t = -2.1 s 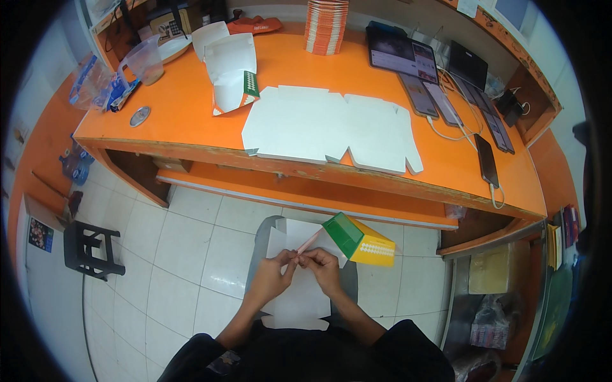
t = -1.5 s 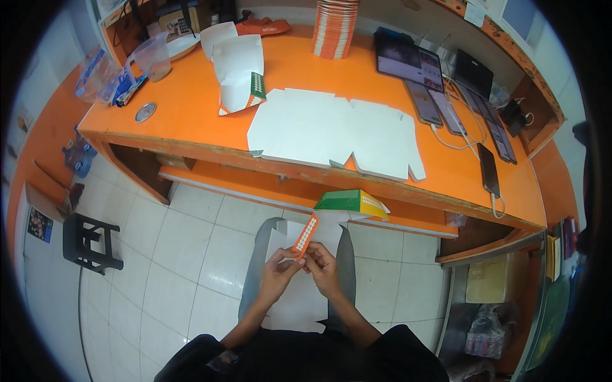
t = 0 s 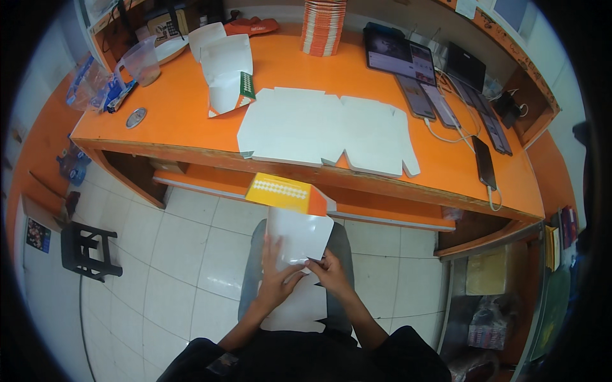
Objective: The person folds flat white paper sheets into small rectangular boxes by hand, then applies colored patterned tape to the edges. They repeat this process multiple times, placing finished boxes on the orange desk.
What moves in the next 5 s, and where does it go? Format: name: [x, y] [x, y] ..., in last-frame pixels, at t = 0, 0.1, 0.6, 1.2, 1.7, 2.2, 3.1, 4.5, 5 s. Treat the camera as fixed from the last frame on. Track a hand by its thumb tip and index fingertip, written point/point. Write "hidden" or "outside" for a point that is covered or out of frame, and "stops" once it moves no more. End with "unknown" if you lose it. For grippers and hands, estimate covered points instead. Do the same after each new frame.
yellow, orange and green paper box with white inside: [296, 220] [297, 215] [301, 234] [266, 276] [260, 273] [258, 272] [253, 248] [272, 222] [274, 216]
left hand: [300, 275]/[302, 266] [305, 276]/[306, 268] [309, 277]/[309, 274] [300, 266]/[298, 264] [299, 270]/[296, 265] [297, 270]/[294, 263] [296, 262]/[296, 254] [298, 242]/[286, 223] [300, 247]/[293, 224]
right hand: [307, 257]/[307, 244] [310, 254]/[308, 248] [319, 265]/[320, 264] [309, 265]/[310, 261] [308, 260]/[308, 257] [310, 258]/[308, 255] [303, 265]/[311, 242] [302, 257]/[306, 255] [294, 262]/[301, 243]

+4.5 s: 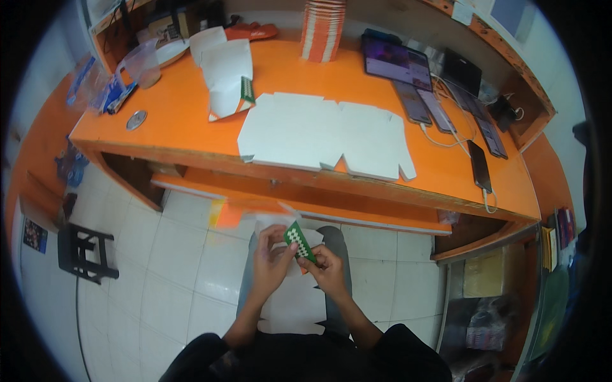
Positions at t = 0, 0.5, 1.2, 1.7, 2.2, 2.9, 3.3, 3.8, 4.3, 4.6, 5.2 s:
yellow, orange and green paper box with white inside: [271, 225] [273, 219] [255, 242] [277, 260] [285, 258] [280, 256] [281, 254] [286, 262] [287, 264] [293, 271] [298, 277]
left hand: [297, 245]/[285, 226] [299, 250]/[291, 228] [293, 249]/[278, 242] [303, 278]/[299, 266] [296, 274]/[297, 259] [302, 266]/[296, 255] [301, 266]/[298, 258] [295, 264]/[296, 258] [313, 268]/[298, 254] [293, 254]/[290, 249] [299, 263]/[300, 259]
right hand: [301, 260]/[304, 258] [293, 265]/[299, 246] [277, 278]/[286, 270] [296, 270]/[302, 257] [314, 260]/[312, 260] [305, 259]/[302, 257] [308, 260]/[305, 259] [303, 264]/[305, 255] [300, 264]/[305, 252] [298, 265]/[308, 253] [308, 258]/[307, 251]

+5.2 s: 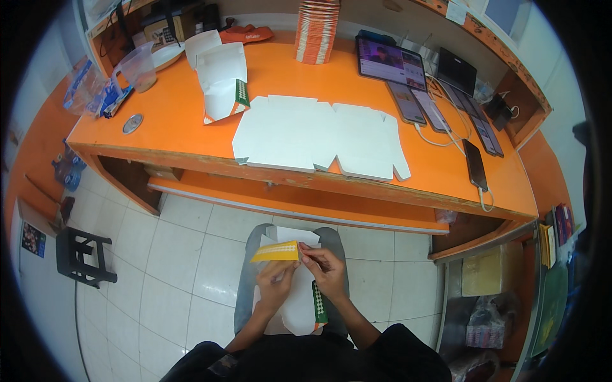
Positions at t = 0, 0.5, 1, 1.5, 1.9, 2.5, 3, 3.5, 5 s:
yellow, orange and green paper box with white inside: [295, 279] [290, 282] [286, 284] [287, 286] [291, 290] [293, 287] [294, 278] [289, 282] [260, 239]
left hand: [295, 264]/[296, 260] [296, 265]/[294, 259] [291, 261]/[287, 256] [298, 265]/[295, 259] [301, 268]/[299, 260] [300, 268]/[301, 257] [286, 259]/[286, 250] [273, 259]/[274, 252] [276, 286]/[247, 265]
right hand: [304, 259]/[303, 252] [302, 261]/[300, 256] [300, 266]/[297, 258] [307, 263]/[307, 259] [310, 265]/[310, 258] [301, 266]/[303, 242] [320, 252]/[328, 232] [315, 249]/[310, 234] [294, 272]/[298, 263]

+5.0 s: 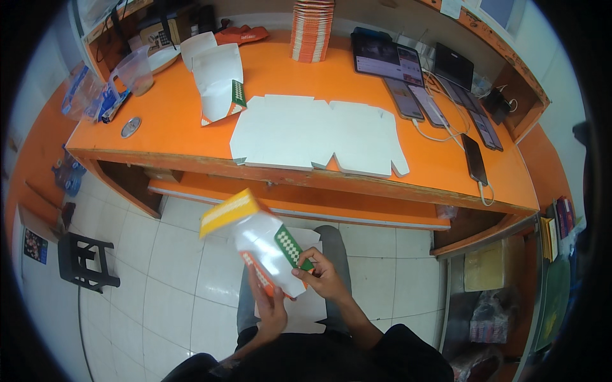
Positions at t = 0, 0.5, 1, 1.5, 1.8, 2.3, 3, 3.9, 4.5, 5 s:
yellow, orange and green paper box with white inside: [260, 239] [265, 211] [271, 204] [268, 210] [266, 222] [262, 204] [255, 211] [289, 199] [188, 112] [213, 86]
left hand: [278, 285]/[248, 265] [281, 279]/[252, 244] [275, 277]/[265, 250] [276, 281]/[274, 268] [289, 307]/[281, 288] [284, 294]/[272, 284] [284, 308]/[257, 290] [282, 281]/[267, 267] [207, 204]/[181, 200] [198, 132]/[179, 117]
right hand: [295, 271]/[299, 262] [302, 274]/[301, 247] [306, 276]/[302, 246] [302, 280]/[302, 266] [308, 290]/[310, 281] [306, 288]/[310, 273] [301, 284]/[304, 270] [306, 283]/[311, 273] [331, 250]/[333, 234] [382, 175]/[388, 164]

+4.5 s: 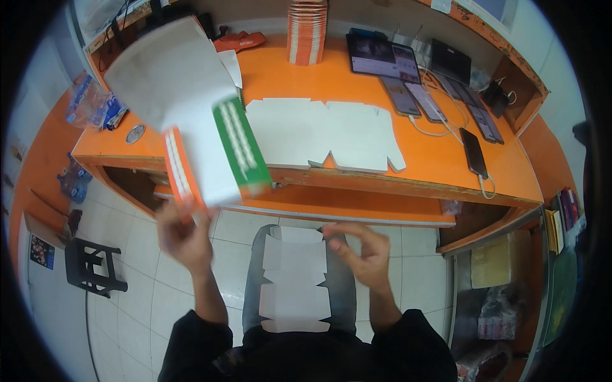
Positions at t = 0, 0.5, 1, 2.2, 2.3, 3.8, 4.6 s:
yellow, orange and green paper box with white inside: [189, 117] [214, 91] stops
left hand: [208, 203]/[184, 199] [200, 136]/[182, 122] [289, 260]/[273, 240] [279, 253]/[270, 237] [279, 253]/[270, 237] [288, 251]/[284, 255] [294, 256]/[292, 252]
right hand: [330, 245]/[331, 229] [379, 171]/[385, 160] [289, 240]/[289, 224] [301, 239]/[298, 230] [301, 240]/[298, 230] [308, 243]/[313, 238] [303, 257]/[305, 252]

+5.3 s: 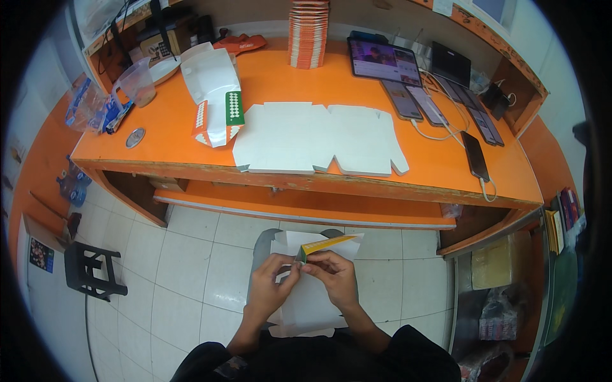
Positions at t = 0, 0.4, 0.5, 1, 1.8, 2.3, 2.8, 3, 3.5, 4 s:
white die-cut box sheet with yellow printed flap: [308, 285] [309, 285] [311, 285] [317, 268] [299, 275] [300, 291] [295, 295] [293, 295] [288, 287] [288, 287]
left hand: [297, 266]/[295, 262] [299, 268]/[299, 265] [299, 269]/[299, 266] [308, 281]/[300, 259] [251, 235]/[270, 229] [301, 259]/[284, 256] [305, 260]/[301, 257] [305, 262]/[302, 259] [305, 265]/[304, 258] [308, 267]/[306, 260]
right hand: [305, 269]/[307, 259] [304, 269]/[310, 255] [305, 269]/[310, 255] [314, 268]/[309, 260] [342, 241]/[349, 222] [311, 261]/[312, 255] [313, 257]/[311, 252] [313, 259]/[311, 255] [312, 262]/[311, 261] [314, 262]/[314, 262]

